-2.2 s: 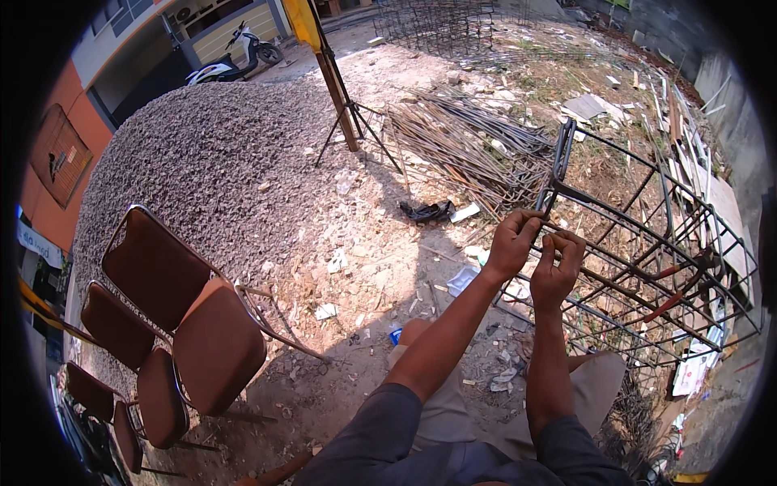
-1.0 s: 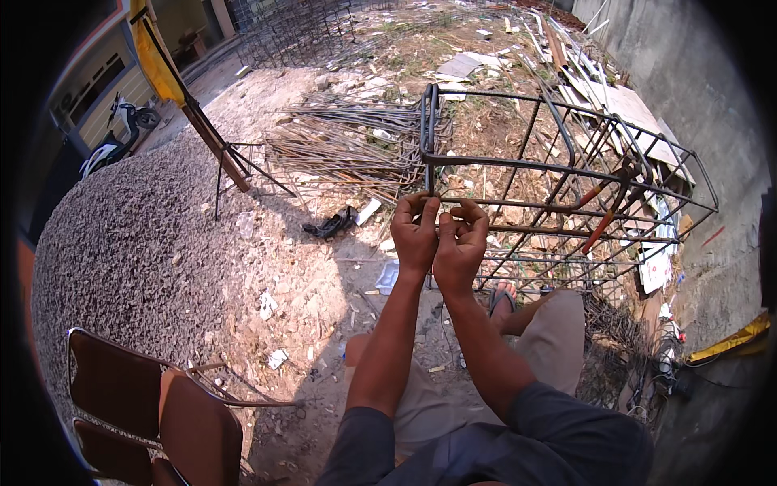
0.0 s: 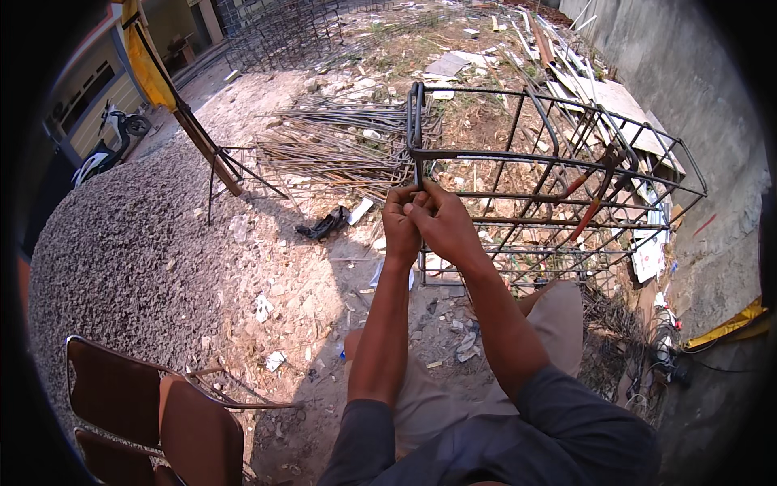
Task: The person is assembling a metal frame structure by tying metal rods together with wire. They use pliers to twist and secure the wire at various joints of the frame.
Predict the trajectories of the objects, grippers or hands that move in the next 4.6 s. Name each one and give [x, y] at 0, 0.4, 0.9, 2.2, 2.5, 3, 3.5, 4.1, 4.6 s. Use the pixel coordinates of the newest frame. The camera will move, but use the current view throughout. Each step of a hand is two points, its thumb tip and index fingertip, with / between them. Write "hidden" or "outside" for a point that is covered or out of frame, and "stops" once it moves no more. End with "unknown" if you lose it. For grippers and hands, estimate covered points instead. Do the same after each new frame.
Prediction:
orange-handled pliers: [599, 182] [599, 182] [599, 182] [599, 182] [599, 182] [599, 182] [599, 182] [599, 182] [611, 158]
thin tie wire: [415, 200] [415, 198] [413, 199] [407, 205] [407, 202] [408, 205] [398, 246] [421, 292] [419, 299]
left hand: [420, 194]/[416, 189] [418, 195]/[414, 182] [414, 200]/[407, 189] [404, 198]/[405, 194] [404, 196]/[405, 193] [407, 196]/[407, 192] [405, 194]/[408, 192] stops
right hand: [413, 206]/[423, 184] [417, 202]/[414, 191] [402, 200]/[418, 186] [411, 208]/[428, 207] [407, 208]/[423, 206] [411, 203]/[415, 209] [418, 203]/[407, 209] [483, 225]/[485, 224] [601, 174]/[599, 174]

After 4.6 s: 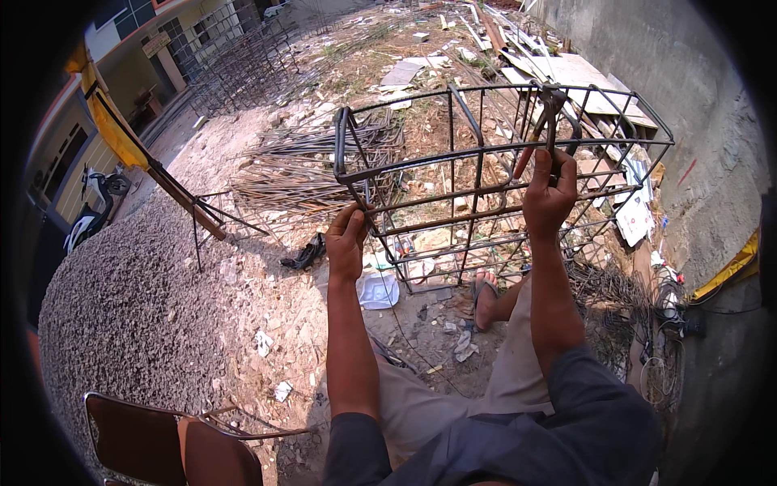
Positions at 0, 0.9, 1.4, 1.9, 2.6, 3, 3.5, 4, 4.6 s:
orange-handled pliers: [546, 131] [386, 265] [389, 266] [391, 264] [399, 254] [397, 265] [399, 265] [406, 263] [398, 261]
thin tie wire: [393, 310] [406, 325] [420, 326] [439, 316] [444, 352] [370, 224] [368, 223] [370, 227] [399, 321]
right hand: [543, 151]/[543, 151] [380, 266]/[376, 273] [379, 263]/[376, 279] [384, 302]/[398, 280] [415, 296]/[426, 257] [400, 297]/[389, 285] [416, 278]/[410, 297] [431, 273]/[415, 303] [409, 293]/[418, 273]

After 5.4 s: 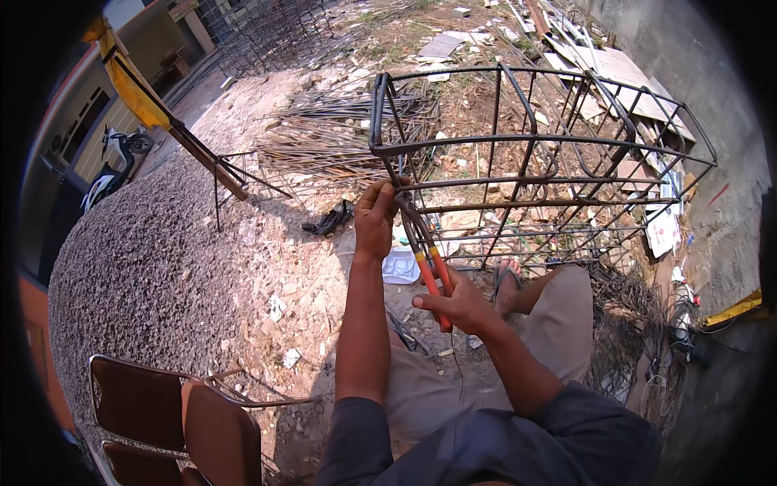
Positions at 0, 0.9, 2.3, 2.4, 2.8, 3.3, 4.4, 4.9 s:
thin tie wire: [449, 334] [451, 347] [399, 202] [401, 198] [401, 200] [399, 205] stops
left hand: [387, 187]/[396, 180] [385, 187]/[393, 181] [384, 187]/[395, 180] [385, 185]/[396, 178] [383, 187]/[395, 180] [384, 186]/[394, 180] [385, 187]/[396, 179] [394, 201]/[388, 184]
right hand: [417, 301]/[423, 279] [437, 259]/[418, 280] [411, 287]/[403, 284] [441, 282]/[414, 287] [423, 271]/[434, 274] [422, 266]/[396, 293] [417, 263]/[436, 229] [421, 258]/[426, 238]

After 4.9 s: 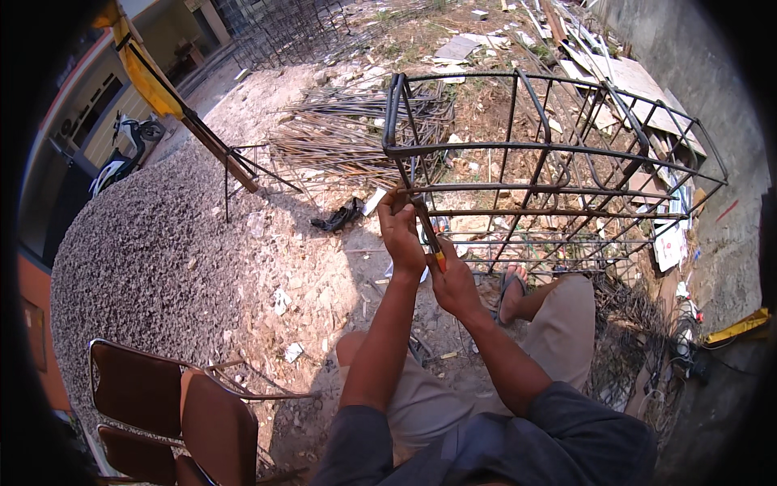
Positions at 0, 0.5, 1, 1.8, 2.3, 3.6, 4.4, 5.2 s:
orange-handled pliers: [432, 241] [434, 247] [426, 241] [415, 251] [429, 244] [498, 281] [547, 407] [566, 411]
thin tie wire: [410, 209] [411, 216] [401, 286] [397, 280] [393, 281] [406, 247] [549, 268] [608, 275]
left hand: [405, 202]/[400, 184] [415, 216]/[410, 224] [407, 224]/[403, 236] [389, 212]/[394, 218] [380, 199]/[393, 204] [376, 201]/[387, 200] [537, 242]/[539, 251] [619, 269]/[619, 263]
right hand: [429, 260]/[435, 240] [429, 257]/[424, 272] [424, 256]/[430, 236] [411, 263]/[408, 260] [454, 256]/[450, 235] [499, 305]/[509, 283] [537, 398]/[544, 380] [599, 283]/[597, 269]

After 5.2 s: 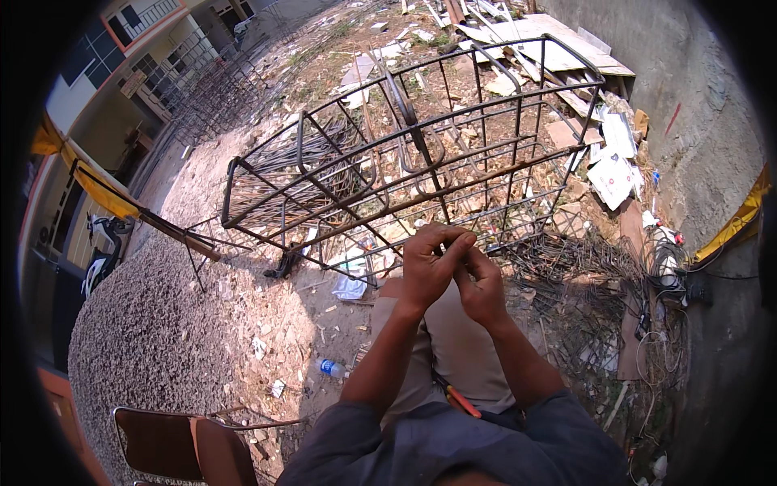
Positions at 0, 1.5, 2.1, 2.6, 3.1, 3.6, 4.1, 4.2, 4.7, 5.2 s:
orange-handled pliers: [455, 395] [454, 405] [435, 365] [344, 312] [386, 326] [402, 323] [380, 322] [383, 326] [405, 329] [411, 334]
thin tie wire: [459, 249] [510, 249] [527, 284] [413, 372] hidden hidden hidden hidden hidden hidden
bent steel rods: hidden hidden hidden hidden hidden [323, 224] [288, 250] [291, 248] [299, 255] [292, 247]
left hand: [465, 240]/[466, 234] [445, 409]/[456, 394] [443, 375]/[439, 363] [395, 355]/[389, 332] [325, 260]/[325, 257] [339, 221]/[343, 226] [312, 266]/[315, 263] [314, 263]/[317, 262] [334, 223]/[319, 218] [340, 257]/[334, 257]
right hand: [453, 261]/[452, 247] [513, 254]/[507, 249] [528, 283]/[523, 283] [352, 291]/[344, 313] [378, 319]/[382, 328] [389, 321]/[398, 328] [372, 319]/[381, 326] [374, 322]/[382, 327] [392, 326]/[404, 334] [398, 328]/[408, 337]

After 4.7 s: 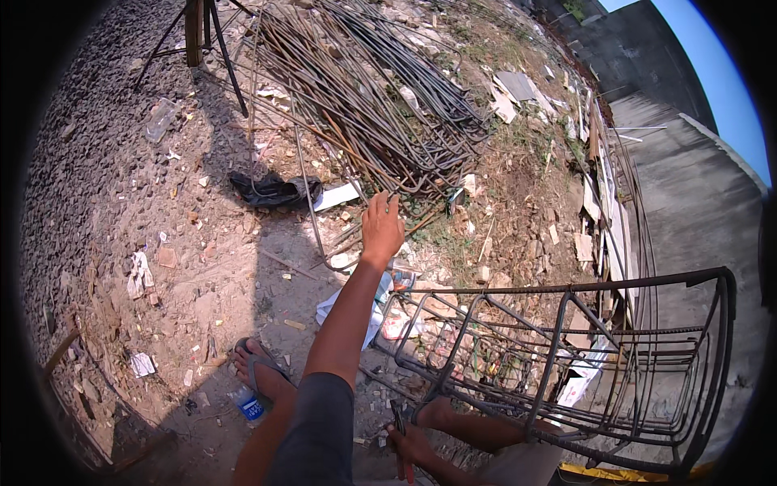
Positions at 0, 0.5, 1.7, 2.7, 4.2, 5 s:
orange-handled pliers: [402, 440] [404, 447] [468, 468] [405, 466] [416, 465] [416, 476]
bent steel rods: [308, 200] [309, 179] [311, 323] [309, 217] [295, 199] [255, 314]
left hand: [398, 222]/[390, 194] [357, 261]/[344, 248] [360, 418]/[348, 426] [362, 293]/[351, 315] [375, 266]/[359, 263] [336, 396]/[315, 379]
right hand: [388, 428]/[391, 439] [391, 431]/[391, 442] [472, 456]/[458, 453] [392, 454]/[390, 459] [405, 455]/[405, 461] [412, 463]/[403, 468]

